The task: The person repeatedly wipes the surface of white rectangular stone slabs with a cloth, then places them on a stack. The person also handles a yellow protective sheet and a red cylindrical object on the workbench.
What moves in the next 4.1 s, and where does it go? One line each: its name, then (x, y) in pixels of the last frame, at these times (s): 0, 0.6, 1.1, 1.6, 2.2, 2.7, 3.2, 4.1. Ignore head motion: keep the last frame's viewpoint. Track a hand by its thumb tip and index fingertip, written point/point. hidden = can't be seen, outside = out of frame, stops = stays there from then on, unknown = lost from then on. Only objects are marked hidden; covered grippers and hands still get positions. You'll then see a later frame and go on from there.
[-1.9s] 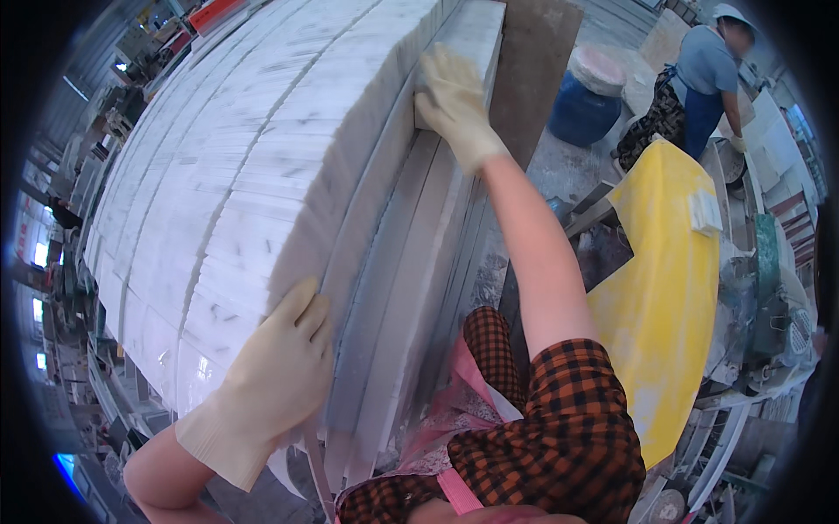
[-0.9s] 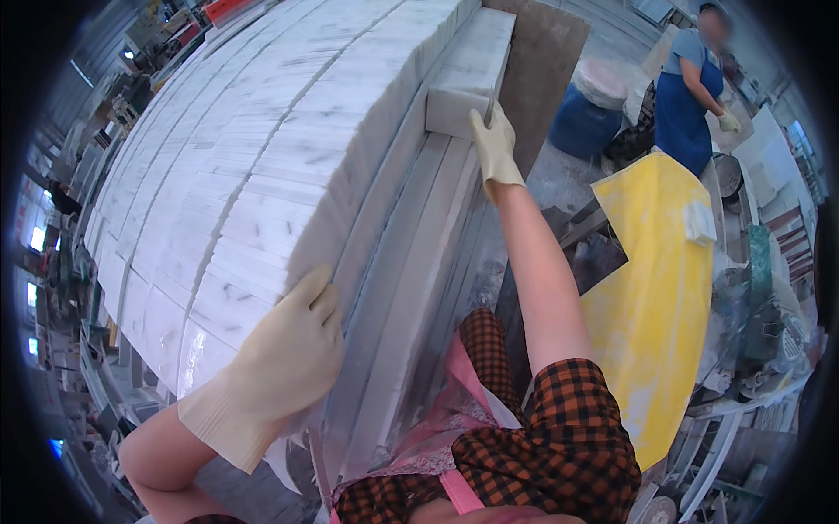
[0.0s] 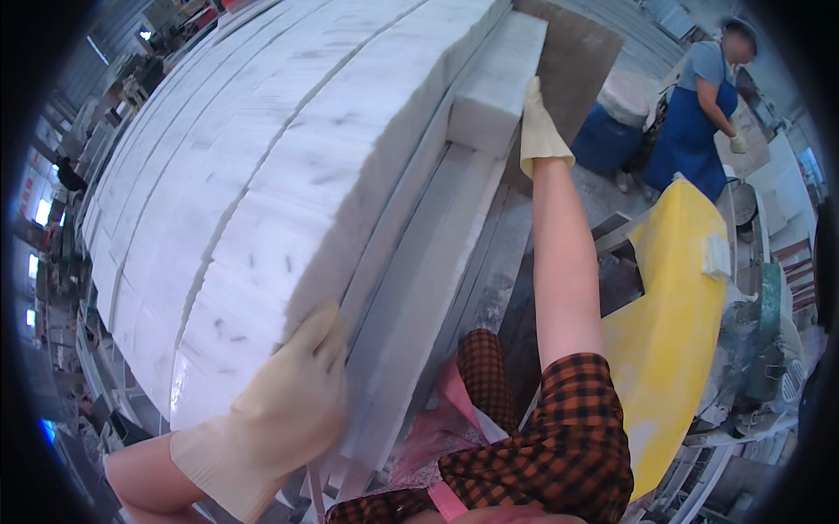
right hand: (537, 78)/(515, 85) (507, 93)/(518, 92) (510, 111)/(525, 93) (480, 101)/(474, 91) (571, 83)/(546, 82) (542, 69)/(551, 65) (522, 75)/(531, 68) (505, 119)/(509, 125)

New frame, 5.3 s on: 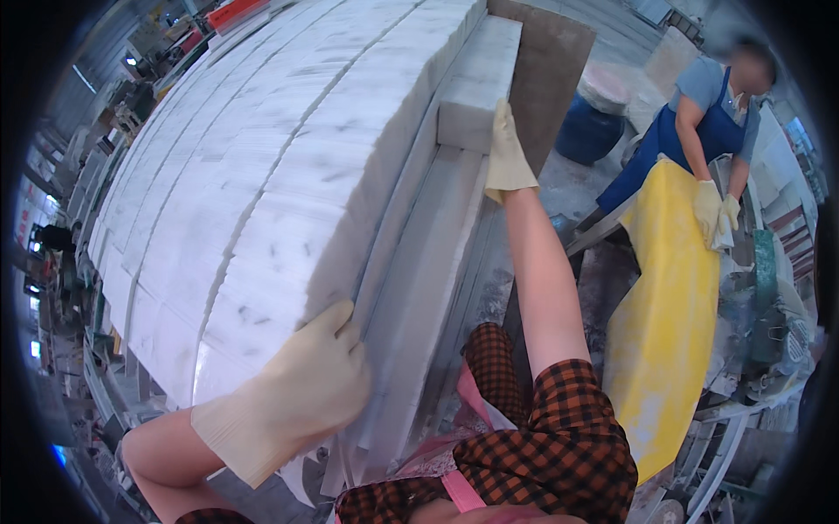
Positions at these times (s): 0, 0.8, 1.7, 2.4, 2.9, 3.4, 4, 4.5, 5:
left hand: (342, 391)/(334, 374) (350, 407)/(341, 395) (368, 404)/(354, 393) (366, 408)/(358, 395) (367, 410)/(359, 394) (360, 402)/(350, 392) (350, 401)/(347, 382) (331, 267)/(335, 251) (648, 485)/(651, 453)
right hand: (489, 105)/(489, 106) (444, 93)/(448, 86) (509, 102)/(506, 101) (512, 103)/(508, 103) (518, 98)/(518, 101) (449, 72)/(458, 62) (545, 144)/(533, 136) (449, 435)/(432, 424) outside

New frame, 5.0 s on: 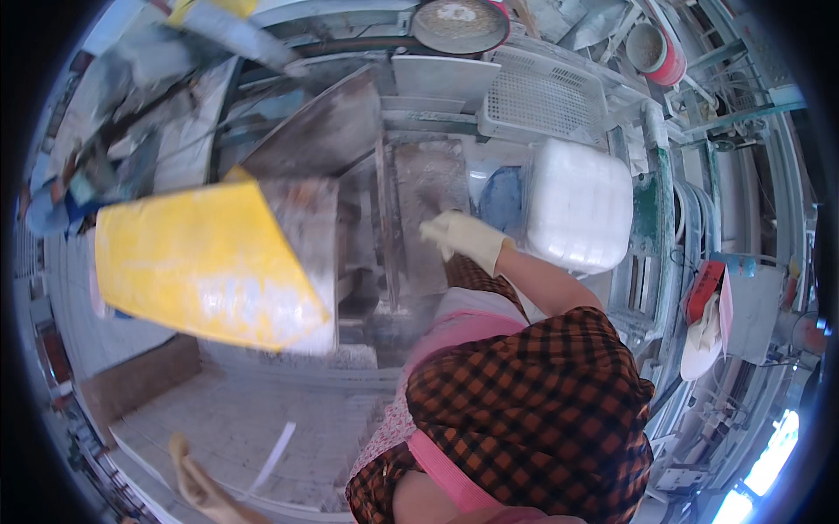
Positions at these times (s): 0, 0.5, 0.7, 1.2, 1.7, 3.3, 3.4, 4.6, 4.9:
white square marble tiles: hidden outside outside outside outside (238, 280) (238, 279) (238, 331) (241, 332)
left hand: (193, 462)/(185, 446) (370, 94)/(382, 94) (378, 81)/(385, 80) (396, 65)/(401, 62) (364, 80)/(349, 95) (244, 264)/(253, 288) (244, 264)/(253, 289) (242, 325)/(241, 334) (242, 327)/(243, 336)
right hand: (422, 230)/(432, 244) (491, 22)/outside (479, 20)/outside (441, 11)/outside (404, 17)/outside (449, 83)/(449, 87) (449, 84)/(449, 88) (439, 9)/outside (432, 3)/outside

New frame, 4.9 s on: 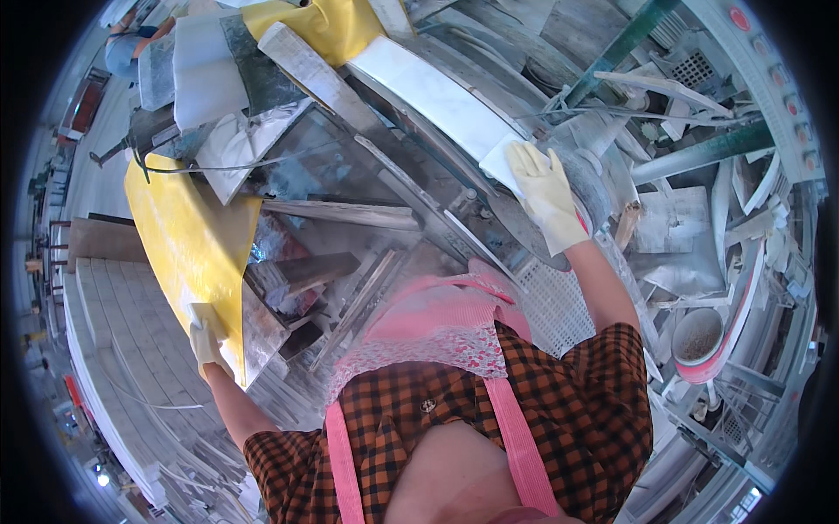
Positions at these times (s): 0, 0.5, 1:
white square marble tiles: (510, 165) (493, 157) (231, 277)
right hand: (524, 190)/(514, 151) (507, 156)/(499, 123) (247, 252)/(252, 241)

